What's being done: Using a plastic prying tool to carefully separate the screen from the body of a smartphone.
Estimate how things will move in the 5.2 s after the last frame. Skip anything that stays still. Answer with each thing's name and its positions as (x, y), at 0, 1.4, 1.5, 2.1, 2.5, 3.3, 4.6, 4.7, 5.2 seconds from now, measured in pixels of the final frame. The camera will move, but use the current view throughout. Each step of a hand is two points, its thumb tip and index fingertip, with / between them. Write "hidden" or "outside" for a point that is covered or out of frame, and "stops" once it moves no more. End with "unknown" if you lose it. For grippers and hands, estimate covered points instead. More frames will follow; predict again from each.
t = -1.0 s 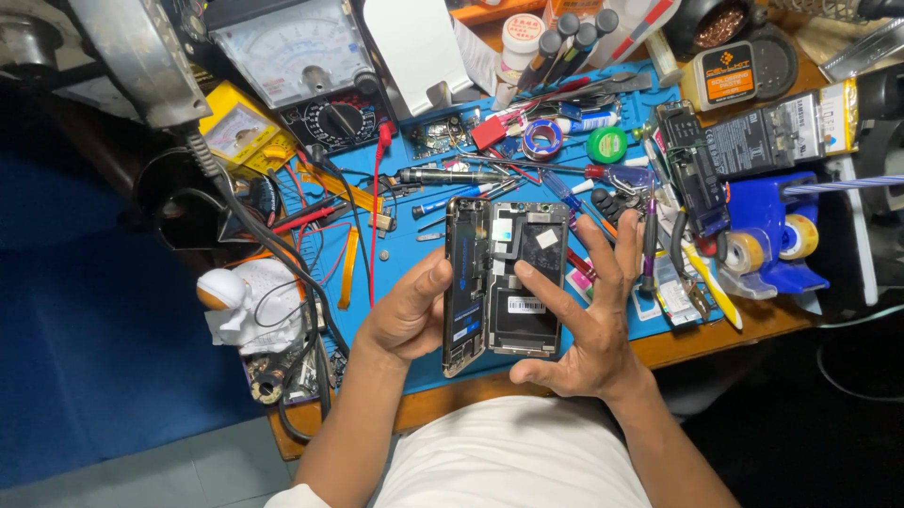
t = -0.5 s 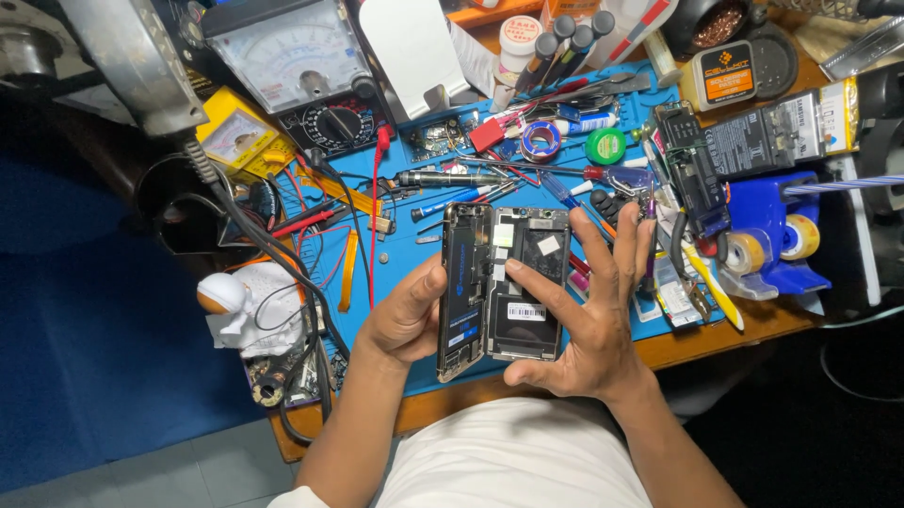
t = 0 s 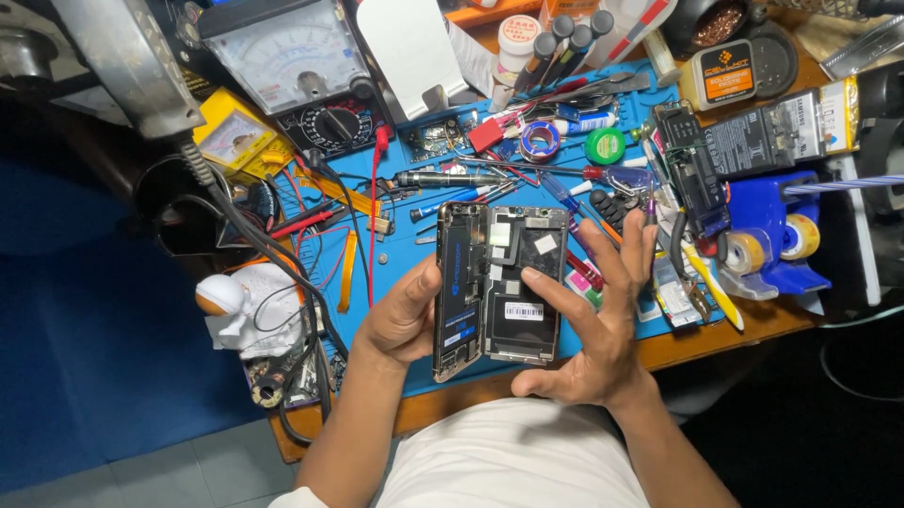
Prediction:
left hand: (439, 274)/(501, 243) (394, 255)/(511, 243) (386, 254)/(513, 242) (374, 265)/(510, 251) (368, 269)/(503, 243) (368, 275)/(505, 249) (392, 280)/(519, 268) (390, 278)/(520, 266) (390, 271)/(516, 265)
right hand: (515, 389)/(527, 278) (555, 352)/(576, 299) (556, 352)/(578, 299) (551, 369)/(576, 306) (557, 373)/(580, 311) (560, 376)/(587, 308) (566, 354)/(602, 302) (564, 353)/(601, 301) (579, 370)/(604, 308)

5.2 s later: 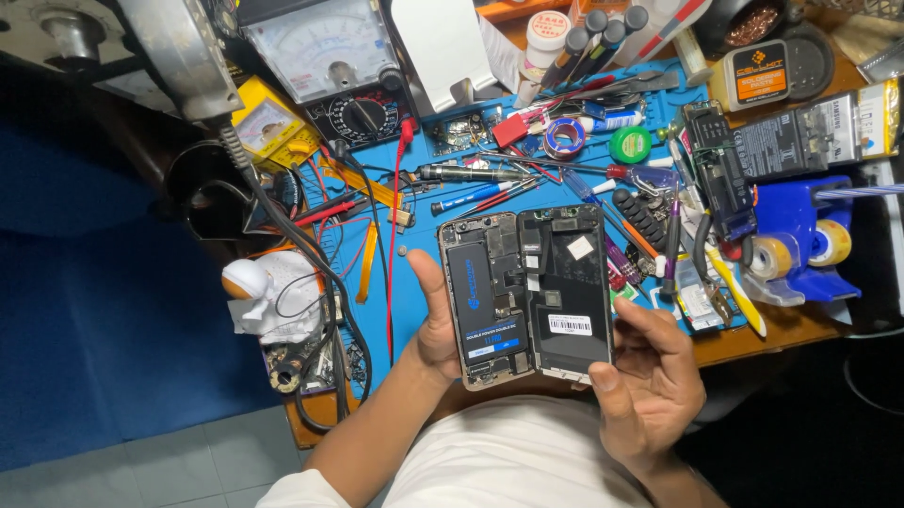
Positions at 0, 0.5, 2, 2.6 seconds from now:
right hand: (601, 365)/(628, 305) (603, 375)/(627, 317) (633, 353)/(651, 302) (634, 316)/(633, 298)

